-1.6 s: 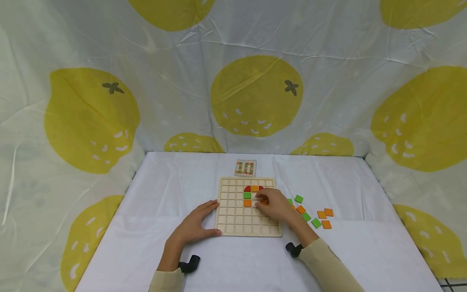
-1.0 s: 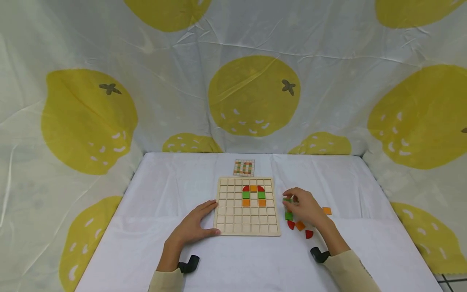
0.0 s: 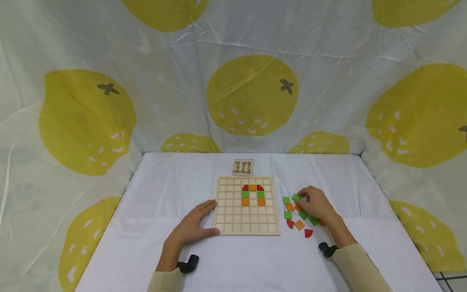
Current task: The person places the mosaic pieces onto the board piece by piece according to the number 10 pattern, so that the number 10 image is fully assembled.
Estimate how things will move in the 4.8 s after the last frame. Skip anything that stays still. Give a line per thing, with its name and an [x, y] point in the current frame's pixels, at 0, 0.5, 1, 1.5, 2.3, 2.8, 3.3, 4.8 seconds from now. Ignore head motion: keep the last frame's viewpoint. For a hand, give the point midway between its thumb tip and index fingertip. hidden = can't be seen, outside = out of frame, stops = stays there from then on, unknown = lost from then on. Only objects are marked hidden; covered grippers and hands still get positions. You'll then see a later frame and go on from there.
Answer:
green square tile: [296, 197] [295, 195] [281, 200] [267, 209] [262, 210] stops
right hand: [292, 200] [290, 198] [278, 202] [264, 211] [258, 211] [268, 204] [279, 202] [278, 199]

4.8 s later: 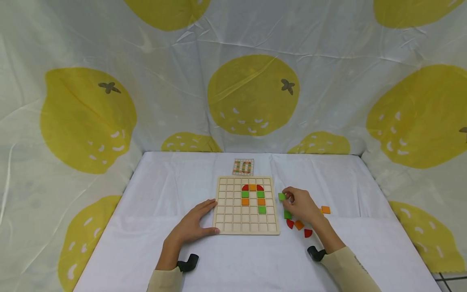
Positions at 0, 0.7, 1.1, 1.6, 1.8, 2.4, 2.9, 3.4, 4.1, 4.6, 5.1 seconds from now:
green square tile: [282, 197] [255, 204] [246, 210] stops
right hand: [277, 199] [251, 206] [242, 211] [241, 211] [241, 211] [249, 209] [271, 210] [287, 214] [305, 234] [300, 235] [298, 236]

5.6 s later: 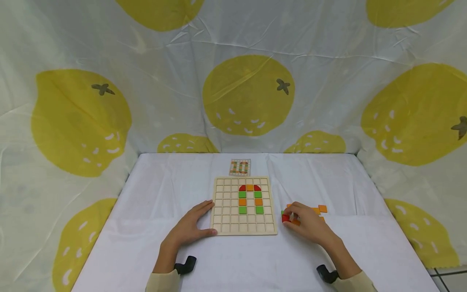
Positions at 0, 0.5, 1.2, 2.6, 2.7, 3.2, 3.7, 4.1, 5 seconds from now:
red quarter-circle tile: [285, 218] [265, 217] [260, 217] stops
orange square tile: [299, 207] [299, 207] [299, 207] hidden hidden [299, 207] [298, 207] [295, 206] [266, 209]
right hand: [279, 222] [258, 221] [254, 220] [283, 214] [285, 215] [295, 212] [294, 210] [290, 210] [260, 213]

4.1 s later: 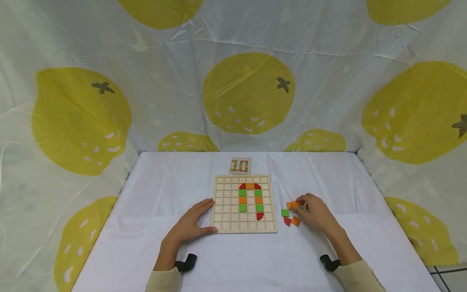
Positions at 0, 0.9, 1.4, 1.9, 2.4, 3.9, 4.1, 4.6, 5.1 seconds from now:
orange square tile: [296, 204] [266, 208] [255, 215] stops
red quarter-circle tile: [287, 221] [287, 221] [287, 221] [287, 221] [287, 221] [287, 221] [287, 221] [287, 219] [272, 213]
right hand: [290, 208] [260, 211] [249, 218] [246, 218] [249, 217] [271, 212] [275, 219] [282, 223] [265, 216]

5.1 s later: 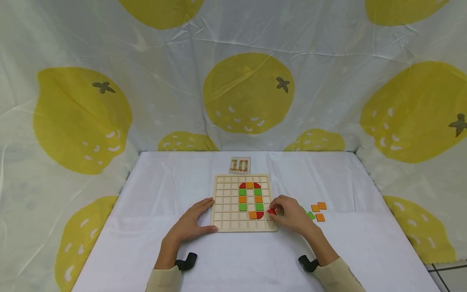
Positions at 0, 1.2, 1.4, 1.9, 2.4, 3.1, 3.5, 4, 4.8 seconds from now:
red quarter-circle tile: [271, 212] [243, 215] stops
orange square tile: [322, 205] [322, 205] [322, 205] [322, 205] [322, 205] hidden hidden [322, 206] [290, 189]
right hand: [265, 215] [236, 217] [235, 218] [237, 218] [245, 212] [287, 199] [309, 202] [319, 209] [285, 192]

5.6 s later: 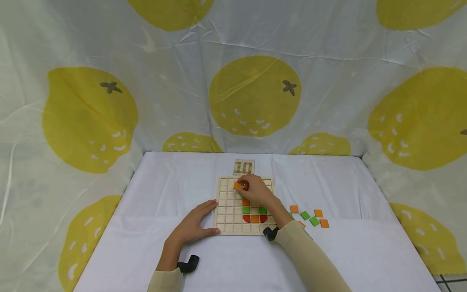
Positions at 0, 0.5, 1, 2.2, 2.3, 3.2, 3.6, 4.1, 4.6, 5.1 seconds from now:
orange square tile: [238, 186] [225, 186] stops
green square tile: [305, 215] [305, 215] [305, 215] hidden hidden [305, 214] [305, 215] [295, 204] [274, 195] [251, 190]
right hand: [232, 188] [219, 187] [218, 188] [250, 185] [257, 187] [299, 215] [300, 217] [289, 206] [268, 196] [245, 192]

